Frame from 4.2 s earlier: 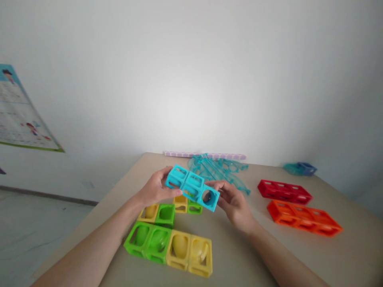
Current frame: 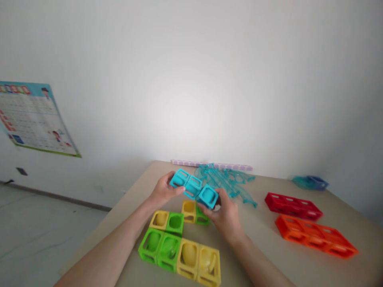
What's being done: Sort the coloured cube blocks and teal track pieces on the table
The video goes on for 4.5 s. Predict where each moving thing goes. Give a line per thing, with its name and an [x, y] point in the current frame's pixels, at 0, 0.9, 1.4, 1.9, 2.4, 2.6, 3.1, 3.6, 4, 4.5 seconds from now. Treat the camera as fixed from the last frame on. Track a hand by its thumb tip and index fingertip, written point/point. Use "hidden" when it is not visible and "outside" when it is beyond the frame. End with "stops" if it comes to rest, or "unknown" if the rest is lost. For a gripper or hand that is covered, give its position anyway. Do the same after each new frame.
light blue row of three cubes: [193, 188] [194, 187] [198, 190] [195, 188] [196, 198] [195, 198] [262, 231] [339, 269] stops
orange row of cubes: [315, 236] [315, 236] [315, 236] [315, 236] [315, 236] [315, 236] [315, 236] [315, 236] [315, 236] [306, 226]
left hand: [184, 189]/[182, 179] [183, 191]/[183, 182] [187, 198]/[187, 192] [186, 200]/[187, 191] [185, 207]/[186, 200] [186, 207]/[186, 200] [169, 183]/[181, 187] [169, 182]/[178, 186] [166, 180]/[174, 185] [166, 180]/[174, 185]
right hand: [201, 203]/[209, 196] [203, 195]/[214, 206] [217, 189]/[217, 203] [212, 193]/[211, 202] [199, 212]/[205, 193] [200, 211]/[207, 193] [263, 242]/[260, 217] [341, 271]/[320, 235] [307, 234]/[295, 216] [295, 217]/[285, 202]

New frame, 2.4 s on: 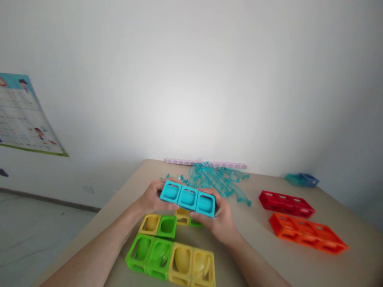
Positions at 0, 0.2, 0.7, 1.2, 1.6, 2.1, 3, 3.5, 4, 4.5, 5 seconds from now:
light blue row of three cubes: [188, 199] [187, 198] [255, 232] [329, 266] stops
orange row of cubes: [308, 233] [308, 233] [308, 233] [308, 233] [308, 233] [298, 224] stops
yellow cube block: [203, 269] [203, 269] [203, 269] [203, 269] [203, 269] [203, 269] [203, 269] [203, 269] [203, 269] [203, 269] [204, 250]
yellow cube block: [181, 264] [181, 264] [181, 264] [181, 264] [181, 264] [181, 264] [181, 264] [181, 264] [181, 264] [181, 264] [185, 248]
green cube block: [160, 258] [160, 258] [160, 258] [160, 258] [160, 258] [160, 258] [160, 258] [160, 258] [160, 258] [160, 258] [164, 248]
left hand: [177, 208]/[178, 200] [178, 208]/[178, 201] [160, 183]/[173, 187] [160, 182]/[170, 185] [157, 180]/[166, 185] [157, 180]/[166, 184] [163, 181]/[169, 185] [182, 208]/[183, 205] [183, 203]/[183, 202] [171, 226]/[191, 202] [173, 219]/[187, 203]
right hand: [192, 213]/[199, 193] [192, 211]/[200, 193] [257, 242]/[254, 217] [332, 268]/[312, 232] [299, 231]/[288, 213] [287, 214]/[278, 199] [282, 204]/[274, 196] [196, 222]/[193, 208] [194, 218]/[193, 203] [185, 221]/[187, 208] [189, 226]/[184, 214]

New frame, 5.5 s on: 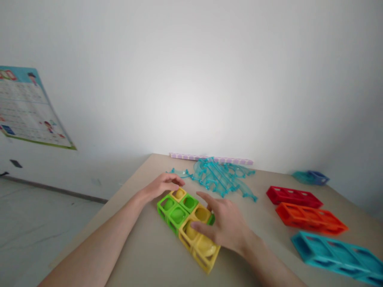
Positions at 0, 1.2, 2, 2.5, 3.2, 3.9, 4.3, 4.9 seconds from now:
yellow cube block: [178, 195] [186, 193] [188, 186] [186, 185] [186, 187] [186, 183] [188, 188] [181, 187]
yellow cube block: [201, 214] [198, 223] [198, 217] [198, 217] [197, 208] [207, 194] [204, 198] [197, 201]
yellow cube block: [205, 252] [189, 260] [195, 254] stops
yellow cube block: [190, 233] [181, 232] stops
green cube block: [212, 221] [208, 249] [209, 237] stops
green cube block: [166, 206] [172, 201] [165, 211] hidden hidden hidden hidden hidden
left hand: [180, 188]/[184, 185] [186, 192]/[180, 197] [190, 195]/[186, 189] [192, 195]/[189, 188] [189, 195]/[185, 193] [189, 193]/[181, 190] [191, 198]/[189, 179] [187, 189]/[182, 186]
right hand: [194, 225]/[195, 194] [196, 218]/[192, 189] [195, 226]/[203, 218] [196, 221]/[206, 218] [196, 214]/[203, 215] [214, 192]/[217, 193] [205, 201]/[209, 202] [201, 212]/[203, 216]

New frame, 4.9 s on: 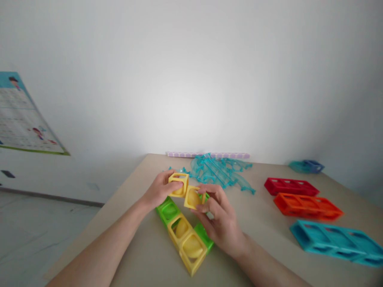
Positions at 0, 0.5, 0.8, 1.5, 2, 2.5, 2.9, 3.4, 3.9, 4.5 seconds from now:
yellow cube block: [178, 185] [178, 187] [177, 183] [167, 178] [174, 176] [174, 177] [172, 175] [184, 198] [182, 206] [181, 176]
yellow cube block: [193, 198] [194, 193] [193, 190] [184, 184] [190, 180] [191, 181] [189, 178] [190, 179] [185, 187] [178, 196]
yellow cube block: [193, 252] [198, 245] [198, 238] [200, 230] [190, 236] [192, 242] [199, 236] [207, 193] [202, 191] [197, 198]
yellow cube block: [180, 230] [183, 228] [183, 224] [184, 220] [176, 223] [173, 231] stops
green cube block: [205, 237] [204, 226] [206, 211] [204, 207] hidden hidden hidden [197, 227] stops
left hand: [183, 187]/[179, 184] [185, 196]/[186, 184] [187, 192]/[184, 180] [172, 182]/[179, 173] [185, 181]/[186, 175] [186, 182]/[184, 174] [183, 180]/[179, 168] [186, 190]/[177, 188] [186, 185]/[186, 187] [182, 176]/[181, 178]
right hand: [198, 209]/[200, 213] [197, 206]/[199, 213] [197, 203]/[201, 184] [195, 201]/[197, 207] [182, 245]/[178, 218] [181, 248]/[184, 230] [193, 254]/[194, 227] [209, 192]/[205, 186] [202, 198]/[203, 182] [195, 203]/[199, 192]

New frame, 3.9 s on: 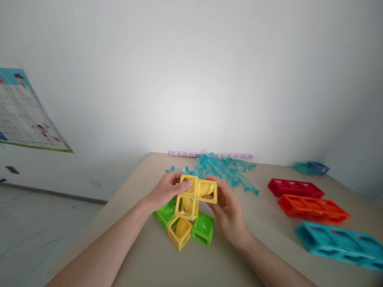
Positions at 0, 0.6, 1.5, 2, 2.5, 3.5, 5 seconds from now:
yellow cube block: [187, 206] [185, 175] [181, 162] [184, 164] [187, 167] hidden [199, 181]
yellow cube block: [189, 186] [182, 195] [179, 176] [182, 178] [185, 183] hidden [189, 196]
yellow cube block: [207, 191] [201, 198] [196, 177] [199, 180] [202, 184] hidden [204, 209]
yellow cube block: [180, 232] [180, 232] [180, 232] [186, 227] [183, 235] [207, 199] [215, 193]
green cube block: [168, 214] [168, 214] [168, 214] [168, 214] [163, 230] [175, 228] [175, 228]
left hand: [191, 184]/[190, 186] [187, 176]/[185, 177] [189, 177]/[184, 160] [192, 181]/[187, 161] [196, 188]/[189, 165] unknown
right hand: [207, 197]/[208, 182] [199, 203]/[203, 191] [185, 233]/[198, 190] [182, 238]/[180, 218] [182, 226]/[180, 216] [210, 207]/[214, 182] [215, 186]/[210, 193]

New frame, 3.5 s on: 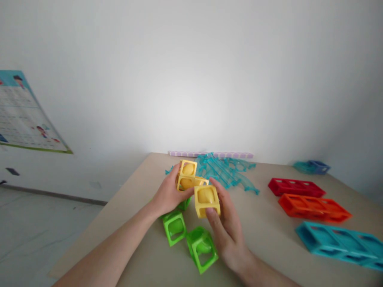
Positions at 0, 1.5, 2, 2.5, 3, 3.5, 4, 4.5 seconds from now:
yellow cube block: hidden [200, 182] [194, 171] [189, 178] [190, 180] [272, 148] [274, 166] [273, 165]
yellow cube block: hidden [190, 197] [185, 187] [185, 196] [187, 198] [270, 156] [272, 172] [270, 169]
yellow cube block: hidden [205, 210] [200, 199] [200, 203] [202, 205] [287, 158] [287, 172] [283, 168]
yellow cube block: [206, 200] [215, 193] [210, 182] [206, 184] [208, 186] [290, 149] [289, 164] [286, 163]
right hand: [210, 208]/[213, 182] [215, 186]/[210, 193] [213, 186]/[201, 185] [202, 194]/[201, 187] [202, 197]/[203, 184] [289, 145]/[285, 148] [292, 164]/[289, 162] [297, 168]/[303, 163]

